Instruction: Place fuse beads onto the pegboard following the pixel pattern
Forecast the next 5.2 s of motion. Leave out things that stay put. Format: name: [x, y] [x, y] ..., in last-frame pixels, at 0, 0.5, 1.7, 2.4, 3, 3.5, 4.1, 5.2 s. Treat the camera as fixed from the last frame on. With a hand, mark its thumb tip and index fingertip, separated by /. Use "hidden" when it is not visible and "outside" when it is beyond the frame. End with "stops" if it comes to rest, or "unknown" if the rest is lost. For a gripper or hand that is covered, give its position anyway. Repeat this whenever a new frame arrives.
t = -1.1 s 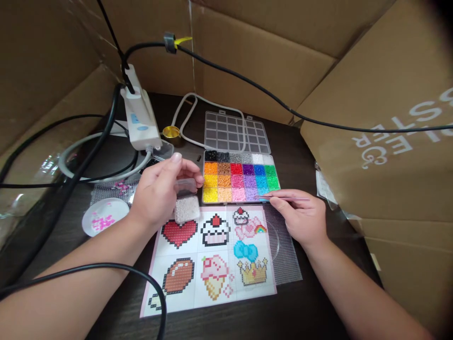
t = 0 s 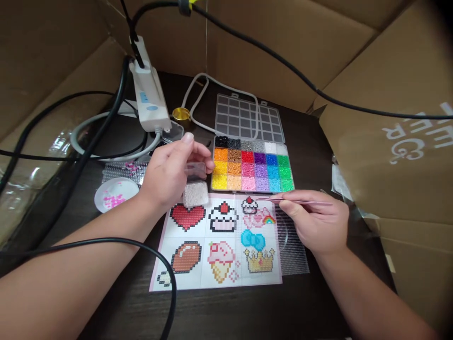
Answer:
pink tweezers: [297, 200] [283, 207] [283, 207] [291, 199] [301, 181] stops
right hand: [279, 200]/[277, 198] [266, 207]/[263, 209] [266, 207]/[264, 209] [274, 200]/[275, 198] [294, 178]/[291, 179] [288, 179]/[287, 180] stops

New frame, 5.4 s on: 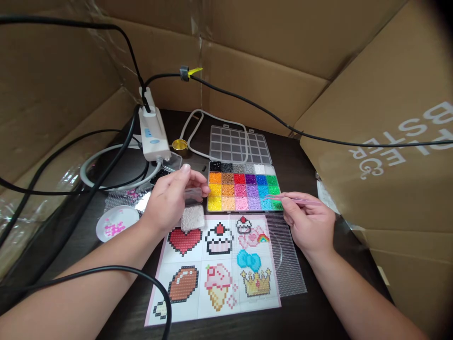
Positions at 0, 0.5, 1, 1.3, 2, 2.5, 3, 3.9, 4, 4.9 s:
pink tweezers: [291, 199] [306, 212] [309, 211] [299, 205] [301, 211] [298, 208] [298, 212] [297, 210] [297, 209] [304, 230]
left hand: [192, 164]/[205, 183] [191, 164]/[203, 181] [190, 163]/[203, 181] [192, 163]/[204, 181] [192, 163]/[205, 183] [192, 163]/[205, 184] [192, 165]/[206, 184] [201, 183]/[210, 189] [205, 186]/[211, 187] [169, 172]/[190, 174]
right hand: [281, 198]/[279, 196] [301, 207]/[300, 214] [308, 203]/[306, 203] [298, 198]/[292, 195] [302, 203]/[291, 200] [292, 197]/[292, 197] [297, 203]/[286, 199] [298, 202]/[288, 199] [298, 202]/[287, 199] [313, 194]/[310, 212]

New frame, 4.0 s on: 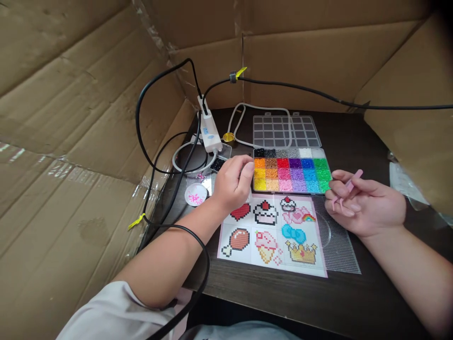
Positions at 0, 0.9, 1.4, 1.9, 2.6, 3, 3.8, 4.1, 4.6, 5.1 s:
pink tweezers: [348, 187] [353, 206] [351, 210] [359, 205] [347, 199] [331, 190] stops
left hand: [252, 163]/[256, 166] [226, 154]/[240, 156] [230, 150]/[246, 161] [237, 153]/[249, 161] [243, 152]/[253, 165] [243, 152]/[253, 165] [248, 166]/[255, 172] [249, 168]/[253, 174] [242, 153]/[250, 161] [252, 169]/[251, 169]
right hand: [350, 181]/[335, 177] [369, 170]/[364, 188] [383, 168]/[380, 211] [382, 170]/[361, 184] [373, 168]/[339, 186] [345, 186]/[332, 185] stops

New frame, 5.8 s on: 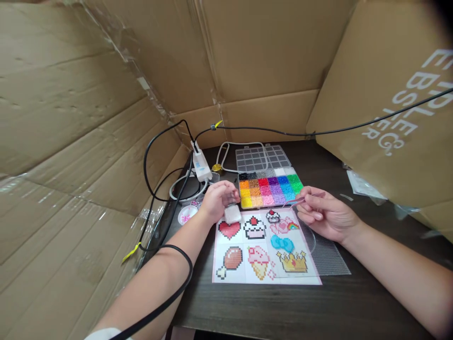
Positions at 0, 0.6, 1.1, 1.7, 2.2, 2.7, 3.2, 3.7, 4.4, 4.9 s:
pink tweezers: [302, 199] [308, 198] [310, 201] [349, 221] [331, 211] [314, 197] [304, 184] [302, 181] [316, 177] [316, 181]
right hand: [305, 197]/[303, 197] [310, 204]/[308, 199] [313, 208]/[314, 200] [352, 220]/[350, 216] [330, 210]/[335, 208] [318, 198]/[322, 197] [308, 186]/[310, 185] [309, 180]/[308, 179] [315, 176]/[311, 174] [310, 181]/[304, 177]

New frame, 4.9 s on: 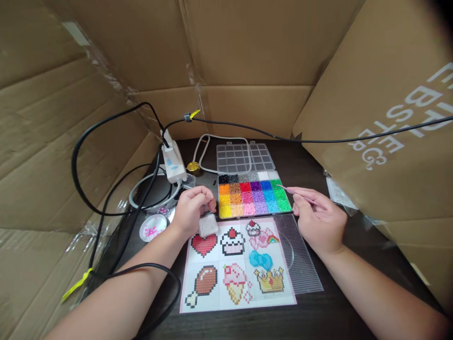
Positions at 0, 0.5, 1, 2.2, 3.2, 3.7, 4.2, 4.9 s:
pink tweezers: [302, 196] [302, 193] [305, 192] [296, 201] [315, 178] [327, 170] [319, 178] [310, 189]
right hand: [295, 195]/[289, 190] [296, 193]/[292, 187] [297, 194]/[293, 183] [288, 215]/[293, 195] [318, 179]/[315, 171] [337, 171]/[330, 171] [325, 167]/[316, 171] [310, 173]/[299, 177]

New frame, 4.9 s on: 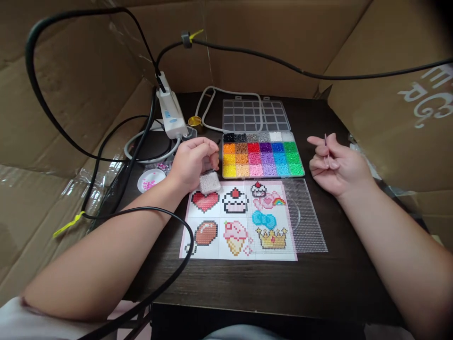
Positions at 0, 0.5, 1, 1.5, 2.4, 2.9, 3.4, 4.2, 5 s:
pink tweezers: [327, 151] [329, 150] [324, 145] [323, 145] [321, 146] stops
right hand: [330, 133]/[317, 136] [325, 132]/[318, 134] [328, 129]/[317, 135] [341, 128]/[319, 134] [319, 139]/[317, 140] [318, 139]/[315, 142] [318, 138]/[315, 142] [317, 138]/[313, 143] [316, 141]/[312, 143]

